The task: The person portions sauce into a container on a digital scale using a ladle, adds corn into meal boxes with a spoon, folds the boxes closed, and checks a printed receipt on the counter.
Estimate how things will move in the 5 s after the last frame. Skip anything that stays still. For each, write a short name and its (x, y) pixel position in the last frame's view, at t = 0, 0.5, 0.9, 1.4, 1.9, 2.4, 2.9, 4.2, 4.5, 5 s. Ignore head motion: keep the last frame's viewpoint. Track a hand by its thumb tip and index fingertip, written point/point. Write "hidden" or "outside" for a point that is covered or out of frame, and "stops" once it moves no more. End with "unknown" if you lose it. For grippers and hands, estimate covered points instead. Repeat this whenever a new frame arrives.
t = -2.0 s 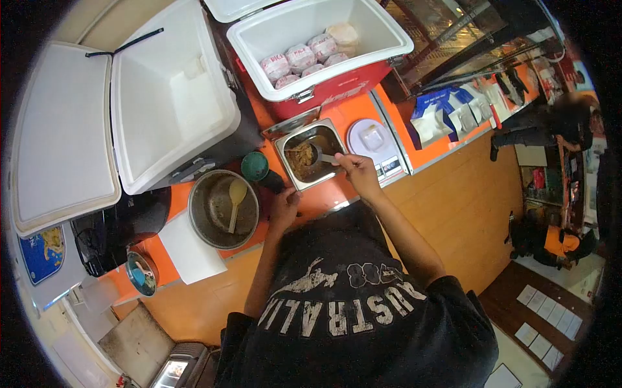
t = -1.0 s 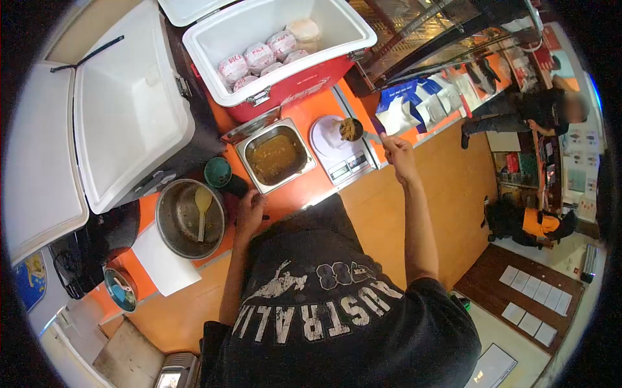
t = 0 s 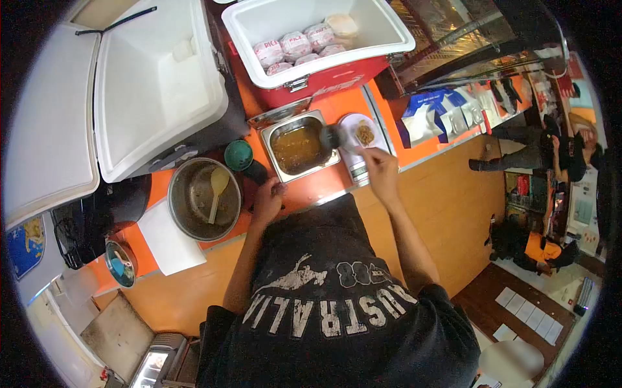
small grey ladle: (334, 139) (293, 153) (298, 148) (288, 150) (303, 136) (288, 156) (288, 156) (286, 154) (285, 146) (284, 143)
right hand: (361, 150)/(360, 152) (303, 159)/(310, 163) (302, 156)/(304, 159) (301, 169)/(299, 163) (318, 153)/(317, 149) (294, 161)/(303, 167) (293, 166)/(302, 172) (297, 151)/(303, 159) (304, 139)/(308, 148) (307, 140)/(309, 149)

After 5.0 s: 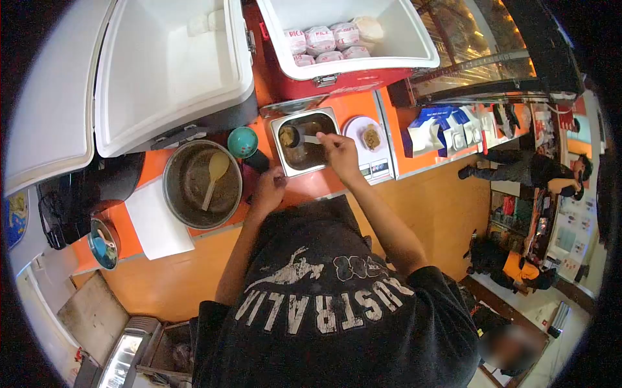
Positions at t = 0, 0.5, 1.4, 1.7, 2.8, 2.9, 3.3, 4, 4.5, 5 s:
small grey ladle: (295, 137) (332, 142) (385, 140) (391, 138) (298, 143) (302, 141) (311, 137) (304, 155) (297, 148) (293, 152)
right hand: (320, 137)/(319, 147) (363, 145)/(362, 160) (391, 156)/(392, 158) (397, 158)/(397, 155) (322, 156)/(315, 150) (328, 153)/(325, 148) (333, 156)/(338, 155) (300, 156)/(304, 157) (310, 154)/(308, 155) (297, 170)/(297, 168)

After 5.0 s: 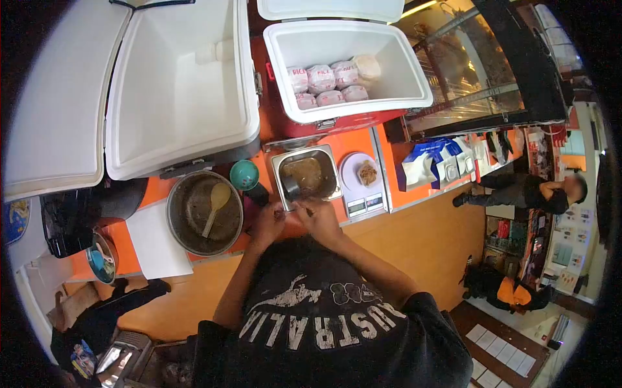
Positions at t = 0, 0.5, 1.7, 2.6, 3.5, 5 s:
small grey ladle: (293, 189) hidden (300, 174) (296, 181) (378, 175) (307, 183)
left hand: (284, 213)/(286, 207) (282, 213)/(286, 211) (285, 213)/(284, 211) (287, 215)/(289, 212) (289, 215)/(288, 210) (288, 224)/(284, 227)
right hand: (296, 206)/(296, 204) (295, 205)/(299, 208) (327, 180)/(329, 197) (308, 198)/(306, 198) (386, 200)/(388, 195) (379, 149)/(383, 147)

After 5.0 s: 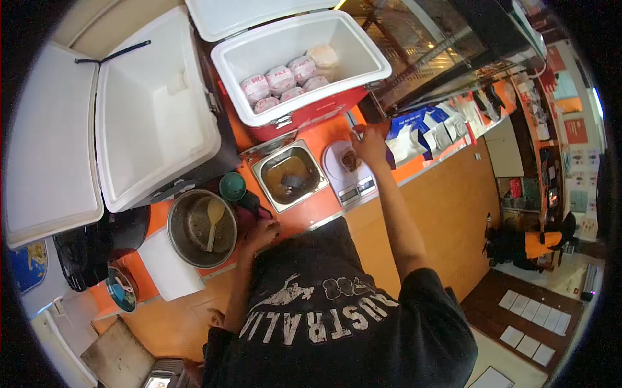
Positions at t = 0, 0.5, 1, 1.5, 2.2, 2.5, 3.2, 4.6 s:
small clear plastic container: (350, 160) (350, 160) (350, 160) (355, 160) (339, 155) (341, 162) (342, 160) (363, 165)
left hand: (281, 224)/(280, 228) (272, 237)/(268, 234) (278, 230)/(263, 235) (351, 193)/(348, 193) (339, 209)/(339, 198) (336, 200)/(335, 197) (335, 194)/(336, 190) (369, 163)/(370, 159)
right hand: (352, 132)/(357, 129) (315, 132)/(330, 129) (348, 128)/(355, 129) (360, 170)/(360, 161) (335, 161)/(344, 137) (333, 163)/(343, 141) (333, 169)/(345, 144) (379, 144)/(370, 150)

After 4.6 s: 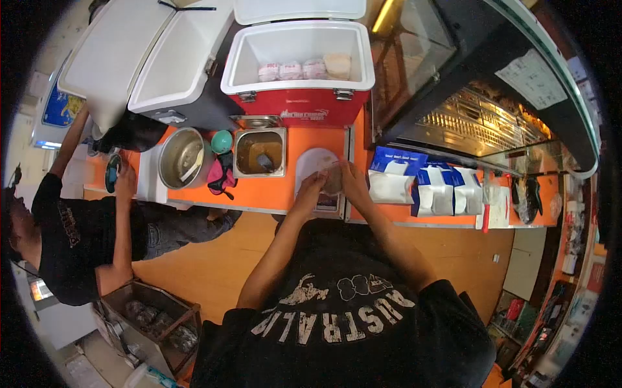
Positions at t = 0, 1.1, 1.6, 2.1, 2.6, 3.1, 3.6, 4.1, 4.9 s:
small clear plastic container: (331, 179) (335, 184) (372, 193) (401, 192) (402, 193) (408, 194) hidden hidden hidden
left hand: (322, 172)/(332, 172) (327, 163)/(328, 183) (376, 176)/(368, 189) (410, 188)/(399, 176) (406, 191)/(401, 179) (400, 202)/(402, 188) (388, 195)/(389, 185) (376, 203)/(378, 189) (305, 302)/(306, 303)
right hand: (343, 159)/(338, 165) (348, 166)/(343, 177) (402, 188)/(414, 184) (418, 196)/(419, 202) (417, 196)/(419, 201) (420, 198)/(423, 200) (400, 190)/(401, 187) (393, 182)/(395, 180) (386, 173)/(391, 178)

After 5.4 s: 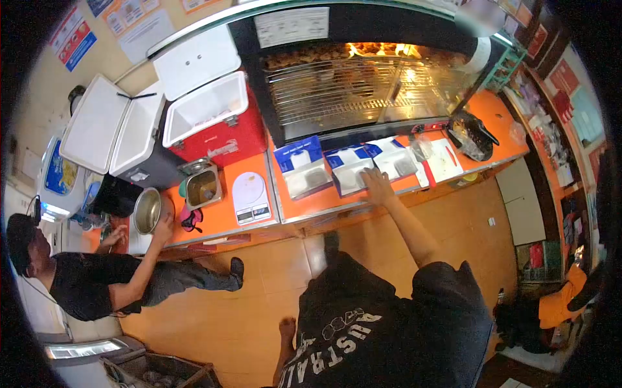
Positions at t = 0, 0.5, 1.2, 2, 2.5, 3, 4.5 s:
left hand: (297, 315)/(294, 318) (327, 185)/(322, 161) (344, 200)/(333, 192) (422, 190)/(412, 205) (401, 238)/(397, 247) (405, 227)/(402, 236) (439, 199)/(437, 206)
right hand: (360, 196)/(364, 173) (369, 187)/(367, 165) (411, 200)/(400, 194) (481, 173)/(481, 177) (473, 142)/(471, 141) (476, 125)/(478, 124) (458, 100)/(461, 102)

